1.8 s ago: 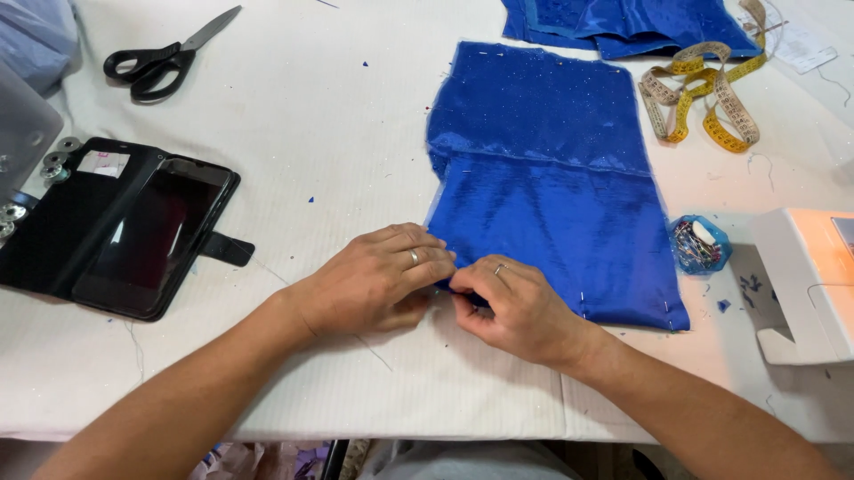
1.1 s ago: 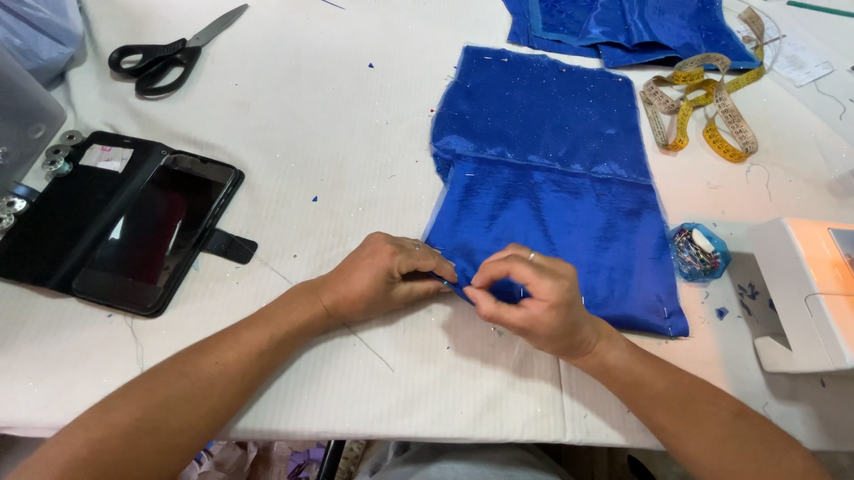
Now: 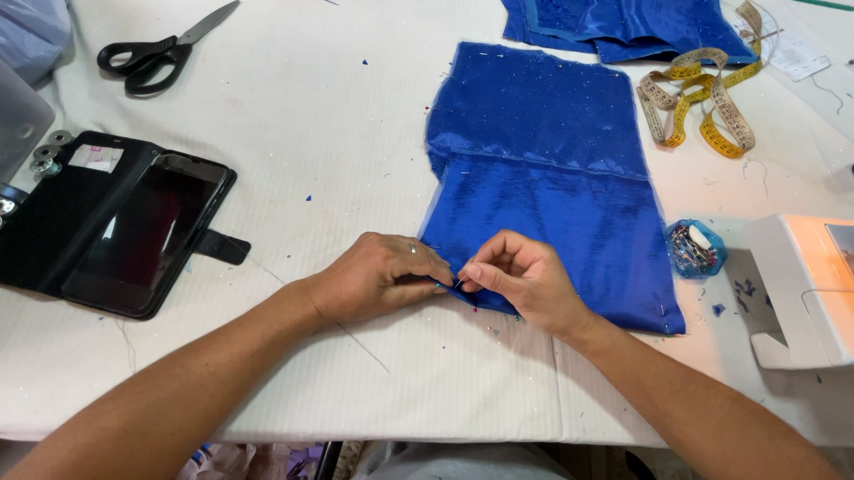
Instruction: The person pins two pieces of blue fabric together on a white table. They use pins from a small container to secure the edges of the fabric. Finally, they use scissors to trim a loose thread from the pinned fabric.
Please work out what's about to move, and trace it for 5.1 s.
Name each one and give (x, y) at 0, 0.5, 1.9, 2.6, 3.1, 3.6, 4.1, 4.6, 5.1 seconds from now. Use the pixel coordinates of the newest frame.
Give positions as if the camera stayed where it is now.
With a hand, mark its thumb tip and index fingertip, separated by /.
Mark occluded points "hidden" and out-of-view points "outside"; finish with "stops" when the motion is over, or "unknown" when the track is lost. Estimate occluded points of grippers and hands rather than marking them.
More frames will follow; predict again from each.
blue satin fabric panel with pinned hem: (544, 188) (544, 189) (567, 200) stops
green-headed sewing pin: (460, 280) (456, 299) hidden hidden hidden hidden hidden hidden hidden
left hand: (444, 287)/(460, 284) (441, 285)/(455, 280) (359, 295)/(387, 296) unknown
right hand: (468, 270)/(473, 267) (459, 306)/(466, 294) (472, 327)/(468, 326) (614, 408)/(607, 390) (667, 402)/(675, 393) (673, 353)/(676, 363) (745, 290)/(731, 282) (696, 258)/(689, 250) (724, 243)/(719, 247)

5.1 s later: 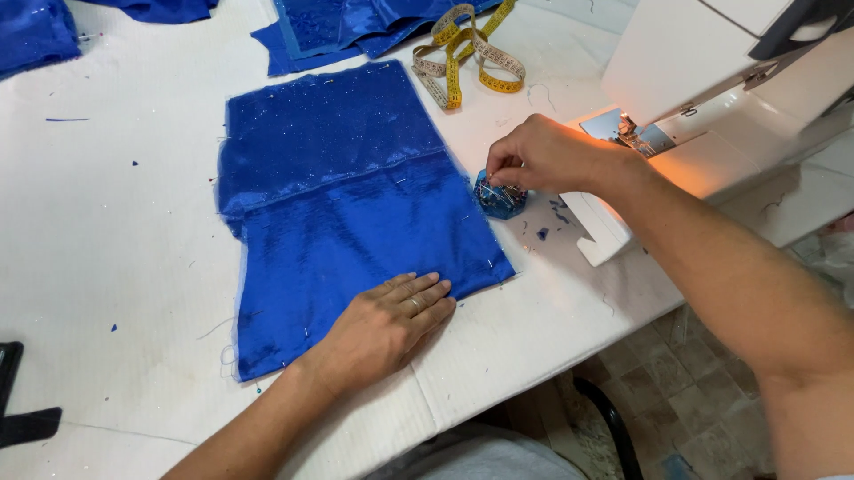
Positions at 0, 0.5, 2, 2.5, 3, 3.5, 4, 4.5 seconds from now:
thin sewing pin: (488, 183) (491, 170) (458, 279) (460, 273) stops
left hand: (439, 320)/(449, 305) (434, 318)/(449, 288) (445, 305)/(457, 292) (452, 295)/(451, 290) (457, 289)/(452, 287) (452, 287)/(448, 287) stops
right hand: (500, 180)/(499, 184) (502, 170)/(499, 165) (466, 276)/(454, 272) (472, 270)/(460, 264) (468, 275)/(461, 269) (463, 266)/(462, 264) stops

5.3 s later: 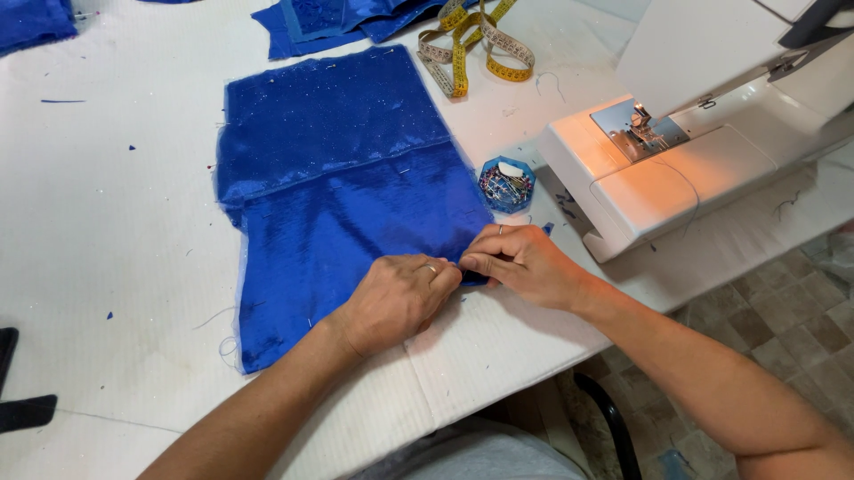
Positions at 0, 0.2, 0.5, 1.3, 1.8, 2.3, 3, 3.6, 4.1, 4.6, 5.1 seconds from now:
thin sewing pin: (459, 265) (461, 264) (460, 266) (471, 246) hidden hidden hidden hidden hidden hidden hidden
pale-headed sewing pin: hidden hidden hidden hidden hidden hidden hidden (494, 234) (467, 263) (465, 266) (464, 271)
right hand: (464, 261)/(455, 267) (467, 260)/(458, 268) (465, 263)/(457, 270) (478, 246)/(472, 244) (517, 181)/(514, 186) (503, 190)/(501, 191) (509, 163)/(502, 154) (494, 240)/(482, 237) (473, 260)/(465, 250) (470, 260)/(463, 253) (469, 266)/(463, 259)

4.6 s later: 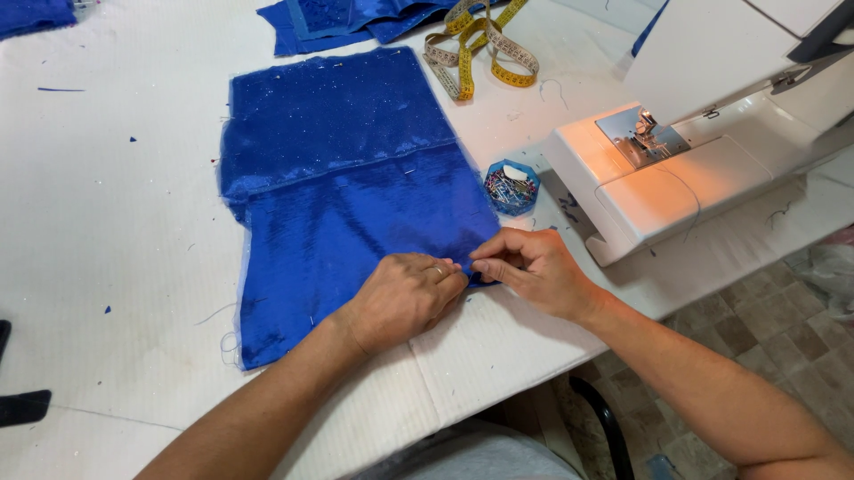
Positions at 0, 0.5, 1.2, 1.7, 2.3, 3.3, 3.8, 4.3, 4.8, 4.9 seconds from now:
pale-headed sewing pin: (472, 267) (471, 272) (469, 294) (468, 289) stops
left hand: (460, 286)/(458, 283) (460, 284)/(455, 283) (461, 284)/(455, 283) (462, 282)/(456, 283) (439, 295)/(445, 283) (257, 405)/(277, 349) (372, 301)/(369, 243) (384, 322)/(366, 239) stops
right hand: (477, 261)/(470, 254) (477, 267)/(470, 261) (469, 309)/(470, 298) (469, 299)/(473, 289) (479, 281)/(470, 280) (515, 295)/(478, 293) (390, 304)/(368, 253) (388, 315)/(370, 242) stops

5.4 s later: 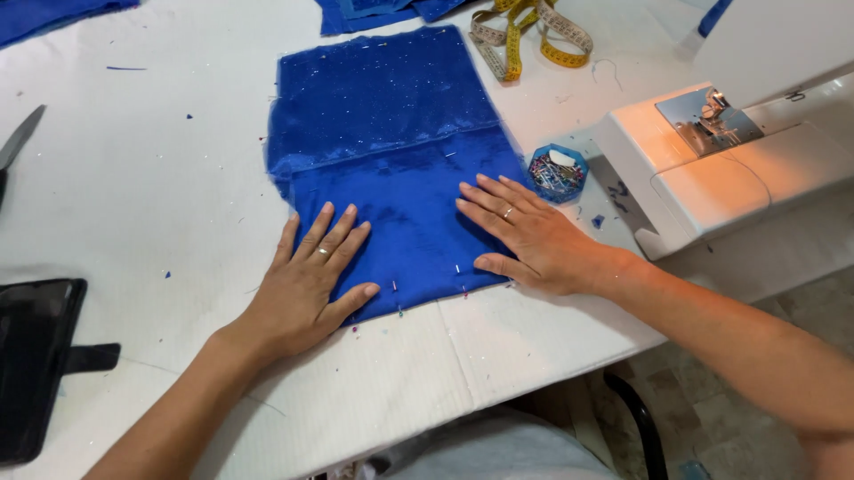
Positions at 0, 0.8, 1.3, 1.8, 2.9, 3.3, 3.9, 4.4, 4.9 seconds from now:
loose blue thread: (267, 289) (267, 289) (267, 289) (278, 318) hidden hidden hidden hidden hidden
left hand: (378, 291)/(369, 228) (288, 369)/(285, 317) (266, 326)/(271, 316) (247, 383)/(244, 392) unknown
right hand: (475, 263)/(455, 207) (560, 286)/(542, 262) (560, 273)/(556, 257) (609, 135)/(579, 114) (826, 327)/(788, 313) outside (572, 231)/(570, 203) (396, 178)/(370, 155) outside

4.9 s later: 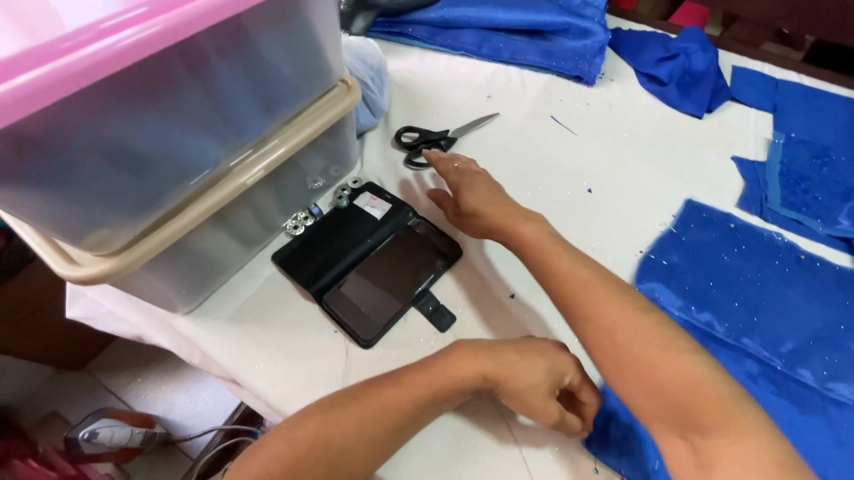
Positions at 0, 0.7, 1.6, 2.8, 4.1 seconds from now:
blue satin fabric panel with pinned hem: (741, 340) (741, 340) (741, 340) (741, 340) (780, 369)
black-handled scissors: (440, 139) (529, 207) outside (604, 242) (586, 211)
loose blue thread: hidden hidden (580, 411) (512, 342) (512, 342)
left hand: (573, 428)/(574, 436) (572, 421)/(580, 431) (597, 417)/(587, 429) (495, 263)/(478, 240) (682, 363)/(704, 365)
right hand: (436, 195)/(429, 156) (544, 228)/(566, 234) outside (604, 251)/(606, 283) outside

